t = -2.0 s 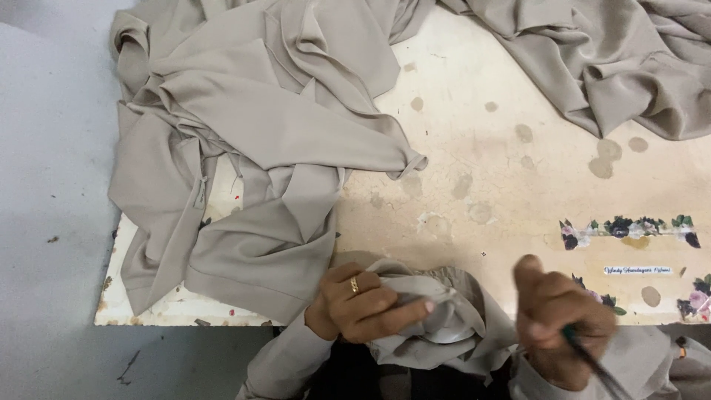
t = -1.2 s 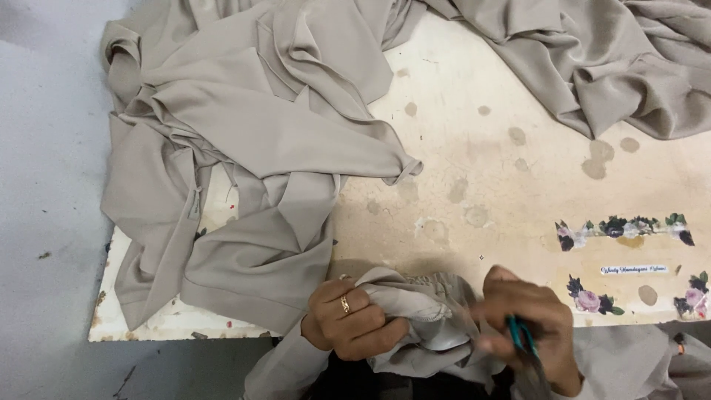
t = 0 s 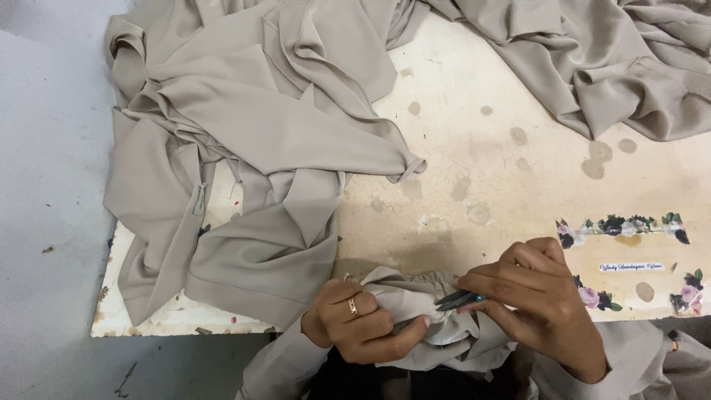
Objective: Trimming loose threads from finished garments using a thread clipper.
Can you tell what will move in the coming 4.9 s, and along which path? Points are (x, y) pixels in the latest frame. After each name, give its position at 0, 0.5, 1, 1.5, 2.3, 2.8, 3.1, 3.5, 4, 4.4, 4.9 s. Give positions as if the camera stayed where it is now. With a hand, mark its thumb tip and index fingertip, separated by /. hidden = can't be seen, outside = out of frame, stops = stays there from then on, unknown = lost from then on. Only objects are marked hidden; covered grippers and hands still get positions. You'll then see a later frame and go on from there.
teal and black thread clipper: (461, 300) (511, 303) (507, 272) (470, 293) (546, 282) (475, 281) (460, 280) (510, 269) (546, 299) (558, 290) (468, 286)
beige elastic-waist garment: (433, 324) (433, 322) (436, 319) (433, 317) (419, 314) (417, 319) (418, 320) (422, 324) (432, 337) (441, 341) (432, 335)
left hand: (409, 329)/(426, 322) (412, 320)/(424, 314) (405, 297)/(422, 302) (402, 298)/(424, 301) (397, 244)/(394, 240) (413, 249)/(405, 251) (421, 253)/(417, 253) (412, 247)/(430, 223) (420, 283)/(421, 216) (426, 289)/(418, 215) (431, 281)/(406, 206)
right hand: (468, 295)/(460, 282) (470, 316)/(469, 281) (484, 297)/(502, 256) (459, 295)/(475, 288) (514, 274)/(505, 273) (460, 289)/(470, 272) (452, 283)/(460, 271) (481, 276)/(500, 252) (502, 279)/(495, 277) (512, 272)/(521, 256) (453, 280)/(468, 284)

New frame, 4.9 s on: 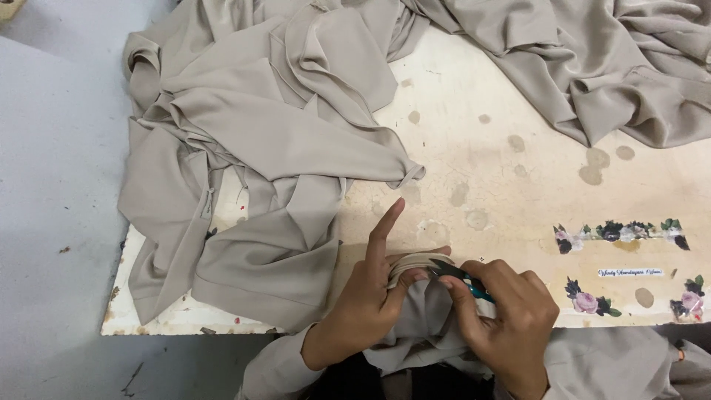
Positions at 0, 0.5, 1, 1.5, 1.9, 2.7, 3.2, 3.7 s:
teal and black thread clipper: (462, 279) (457, 277) (483, 314) (526, 281) (458, 280) (474, 319) (469, 280) (503, 286)
beige elastic-waist garment: (424, 322) (423, 322) (422, 322) (422, 319) (424, 319) (415, 317) stops
left hand: (424, 271)/(401, 201) (422, 270)/(402, 203) (421, 266)/(415, 208) (411, 259)/(406, 203) (421, 262)/(411, 203) (402, 243)/(406, 207) (391, 237)/(399, 209) (383, 228)/(389, 202)
right hand: (447, 273)/(462, 277) (441, 270)/(457, 273) (473, 283)/(461, 270) (500, 280)/(507, 262) (457, 280)/(466, 267) (459, 300)/(455, 277) (466, 284)/(468, 269) (466, 299)/(489, 270)

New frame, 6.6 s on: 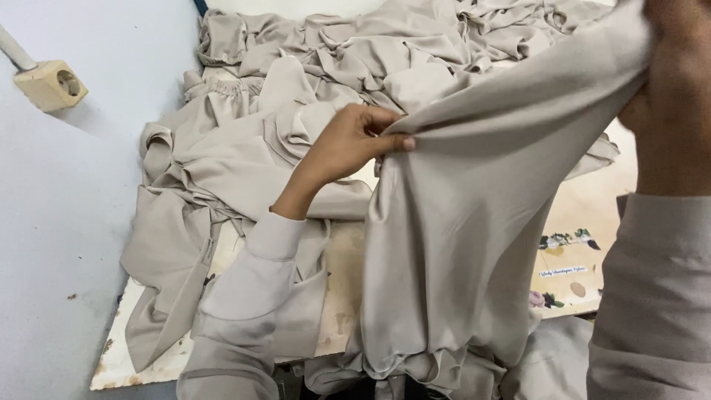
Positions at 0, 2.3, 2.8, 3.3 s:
left hand: (415, 141)/(402, 137) (312, 96)/(320, 110) (255, 84)/(266, 95) (194, 83)/(204, 95)

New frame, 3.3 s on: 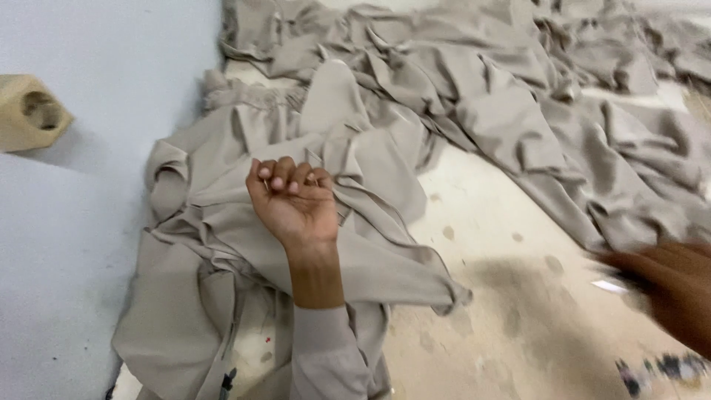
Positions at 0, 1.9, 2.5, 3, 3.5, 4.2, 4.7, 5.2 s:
teal and black thread clipper: (617, 278) hidden hidden (588, 312) outside outside outside outside
beige elastic-waist garment: (578, 161) outside (532, 219) (528, 230) (600, 256) (594, 250) (562, 230) (621, 232)
left hand: (259, 161)/(268, 179) outside (445, 235)/(424, 213) (455, 248)/(432, 208) (625, 356)/(602, 342) (309, 191)/(310, 197) (325, 203)/(319, 201) (613, 350)/(580, 333)
right hand: (596, 263)/(568, 233) outside (618, 139)/(639, 126) (544, 321)/(572, 321) outside outside (701, 302)/(690, 306) (666, 318)/(657, 325)

